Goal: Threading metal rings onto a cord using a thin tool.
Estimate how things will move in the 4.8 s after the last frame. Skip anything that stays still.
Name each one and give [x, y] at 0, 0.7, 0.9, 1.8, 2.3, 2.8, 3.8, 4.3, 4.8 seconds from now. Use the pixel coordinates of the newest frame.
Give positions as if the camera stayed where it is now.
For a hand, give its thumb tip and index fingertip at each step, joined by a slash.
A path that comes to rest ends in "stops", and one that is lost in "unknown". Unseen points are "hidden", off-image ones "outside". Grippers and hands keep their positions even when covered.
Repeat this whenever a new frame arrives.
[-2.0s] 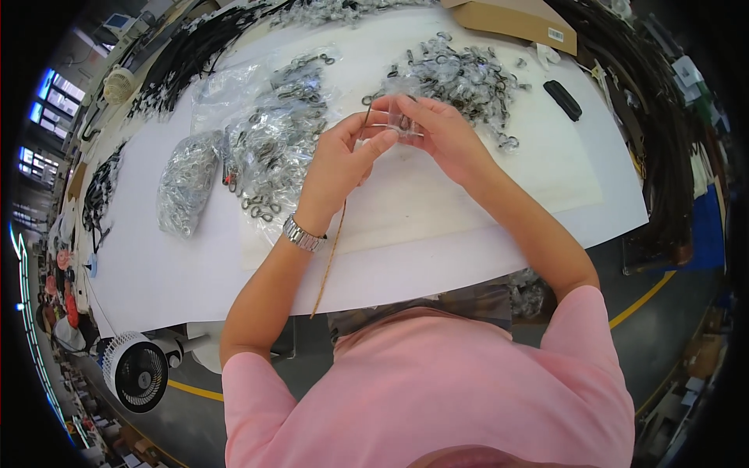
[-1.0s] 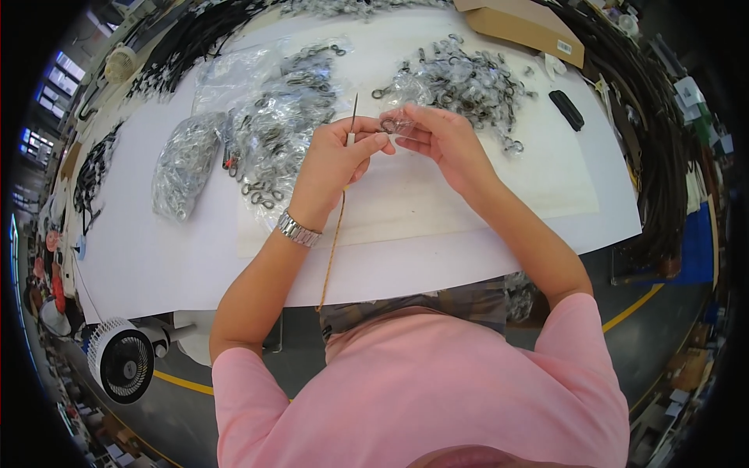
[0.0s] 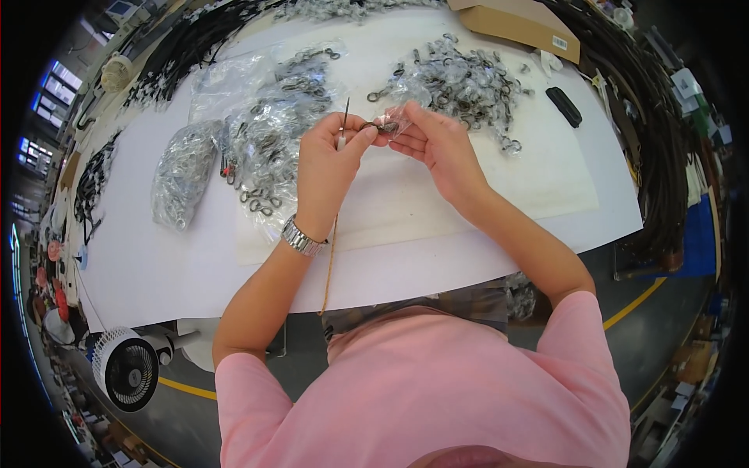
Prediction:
thin awl with orange cord: [341, 142] [332, 134] [339, 132] [349, 143] [328, 128] [362, 146] [284, 127] [285, 128] [332, 141]
metal ring clasp: [379, 126] [395, 128] [385, 151] [393, 155] [394, 134] [384, 128] hidden hidden hidden
small clear plastic bag: [396, 119] [393, 109] [377, 121] [376, 133] [373, 119] [381, 125] hidden hidden hidden
left hand: [375, 126]/[375, 128] [365, 117]/[370, 131] [366, 119]/[374, 121] [386, 138]/[383, 143] [335, 108]/[350, 106] [379, 136]/[391, 118] [286, 88]/[303, 88] [285, 88]/[304, 88] [351, 118]/[356, 122]
right hand: [416, 101]/[392, 115] [401, 116]/[390, 117] [389, 133]/[381, 127] [396, 144]/[384, 163] [398, 131]/[390, 146] [392, 133]/[383, 139] [331, 146]/[332, 141] [336, 140]/[335, 136] [377, 112]/[375, 116]

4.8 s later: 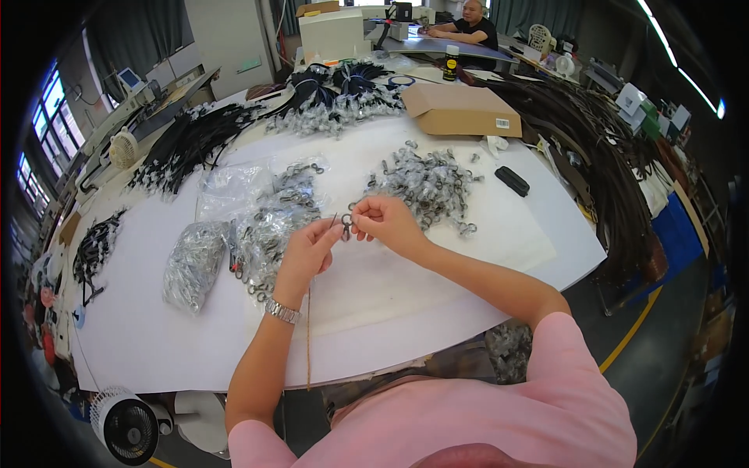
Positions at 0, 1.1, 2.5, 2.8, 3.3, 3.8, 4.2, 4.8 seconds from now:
thin awl with orange cord: [322, 243] [313, 247] [328, 252] [340, 261] [341, 254] [342, 255] [340, 252] [328, 244]
metal ring clasp: [346, 226] [362, 242] [364, 237] [372, 240] [367, 238] [363, 245] [361, 240] [356, 241]
small clear plastic bag: [345, 233] [355, 244] [359, 244] [369, 249] [371, 226] [363, 234] [366, 229] [373, 222]
left hand: [336, 224]/[340, 227] [327, 220]/[338, 223] [356, 238]/[359, 246] [364, 246]/[370, 253] [367, 244]/[373, 250] [368, 244]/[373, 248] [366, 240]/[370, 245] [353, 231]/[358, 230]
right hand: [355, 217]/[354, 221] [370, 240]/[375, 243] [373, 227]/[375, 232] [377, 225]/[380, 233] [375, 213]/[372, 226] [376, 216]/[361, 227] [377, 216]/[364, 227] [389, 207]/[373, 218]

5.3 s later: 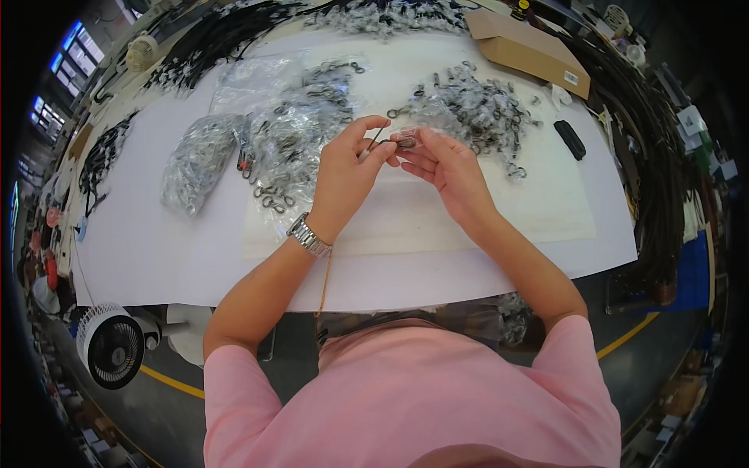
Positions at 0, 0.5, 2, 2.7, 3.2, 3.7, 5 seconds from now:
thin awl with orange cord: [363, 156] [380, 160] [335, 149] [371, 173] [329, 136] [309, 126] [347, 158]
small clear plastic bag: [408, 139] [404, 139] [390, 144] [399, 147] hidden hidden hidden
left hand: [392, 141]/[390, 126] [407, 142]/[410, 135] [355, 127]/[364, 126] [392, 153]/[403, 136] [337, 105]/[354, 105] [311, 99]/[325, 96] [376, 150]/[376, 156]
right hand: [430, 127]/[407, 133] [416, 141]/[398, 139] [411, 164]/[408, 173] [411, 151]/[407, 162] [452, 110]/[432, 108] [334, 94]/[342, 88] [396, 158]/[386, 173]

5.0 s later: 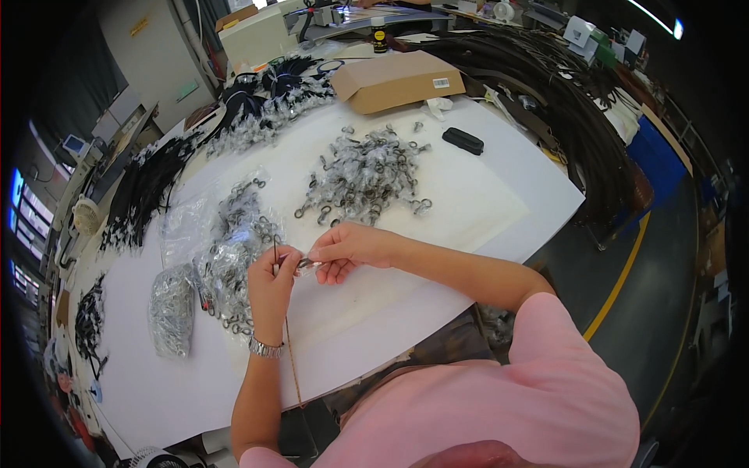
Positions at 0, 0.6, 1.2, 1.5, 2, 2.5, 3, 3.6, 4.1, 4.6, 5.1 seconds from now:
thin awl with orange cord: [277, 271] [265, 270] [283, 279] [303, 272] [291, 270] [291, 272] [290, 272] [276, 265] [267, 269] stops
metal ring clasp: [305, 263] [305, 251] [311, 259] [328, 248] [314, 252] [314, 249] [316, 255] [298, 255] [299, 249] stops
small clear plastic bag: [298, 267] [297, 249] [311, 267] [331, 267] [312, 252] [315, 252] [315, 245] [318, 237] stops
left hand: [296, 254]/[300, 258] [284, 246]/[290, 248] [307, 260]/[311, 262] [321, 257]/[331, 260] [316, 256]/[321, 255] [319, 259]/[322, 252] [314, 257]/[321, 252] [295, 247]/[297, 248] [288, 245]/[289, 249] stops
right hand: [312, 254]/[313, 269] [313, 242]/[314, 250] [312, 249]/[317, 251] [326, 234]/[331, 241] [316, 239]/[307, 243] [322, 233]/[307, 241] [322, 231]/[308, 242] [329, 221]/[318, 230] [325, 228]/[316, 236] stops

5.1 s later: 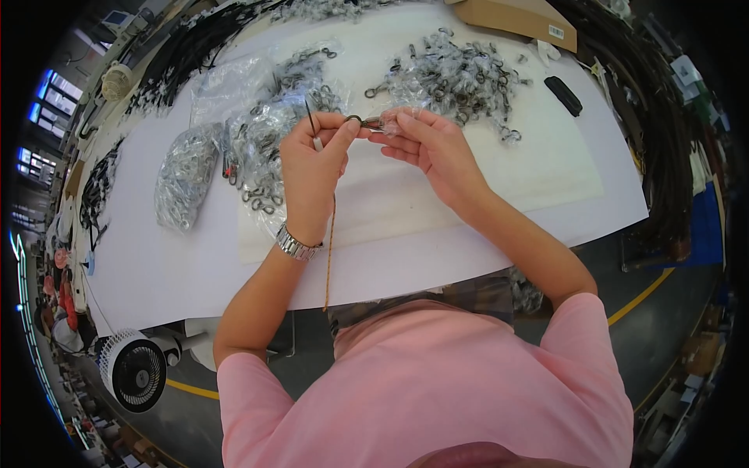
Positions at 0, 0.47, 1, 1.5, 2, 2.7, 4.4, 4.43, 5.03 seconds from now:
thin awl with orange cord: [317, 143] [332, 145] [323, 143] [341, 151] [328, 140] [388, 145] [336, 146] [336, 143] [347, 153]
metal ring clasp: [365, 123] [380, 120] [376, 139] [378, 145] [378, 135] [417, 122] hidden hidden hidden
small clear plastic bag: [390, 122] [384, 118] [373, 134] [370, 144] [359, 115] [420, 113] hidden hidden hidden
left hand: [357, 121]/[352, 124] [371, 125]/[367, 138] [354, 122]/[363, 132] [371, 130]/[371, 135] [341, 118]/[350, 119] [394, 134]/[401, 122] [364, 137]/[365, 144] [363, 137]/[364, 144] [372, 147]/[371, 159]
right hand: [404, 112]/[388, 117] [402, 112]/[383, 108] [387, 124]/[371, 113] [375, 152]/[372, 150] [387, 139]/[386, 158] [421, 123]/[412, 125] [381, 133]/[384, 142] stops

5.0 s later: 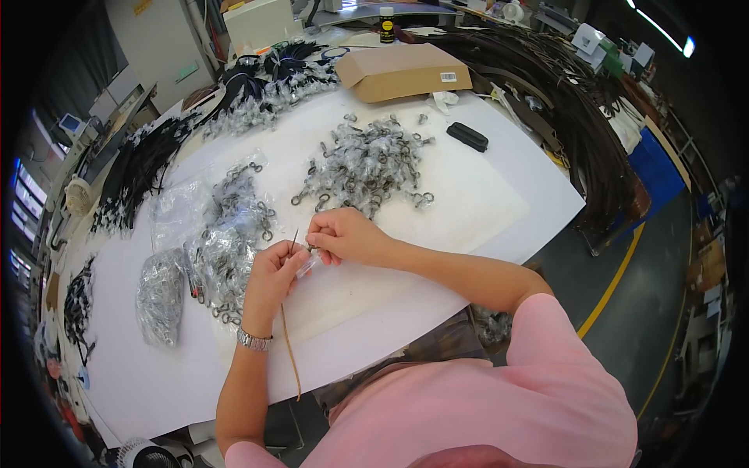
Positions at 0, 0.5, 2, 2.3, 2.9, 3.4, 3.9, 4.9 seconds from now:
thin awl with orange cord: [287, 261] [284, 260] [277, 255] [280, 254] [280, 254] [286, 261] [284, 267] [302, 270]
metal ring clasp: [309, 250] [305, 249] [294, 233] [298, 234] [301, 233] [311, 242] [303, 256] [318, 253]
left hand: [306, 251]/[308, 261] [303, 248]/[306, 256] [292, 241]/[301, 247] [295, 241]/[303, 247] [298, 242]/[305, 240] [307, 245]/[313, 247] [299, 252]/[313, 263] [316, 255]/[328, 263]
right hand: [309, 240]/[316, 247] [307, 242]/[312, 240] [327, 190]/[324, 173] [329, 187]/[330, 155] [309, 224]/[311, 206] [315, 238]/[318, 236] [308, 234]/[310, 238] [315, 234]/[330, 243]

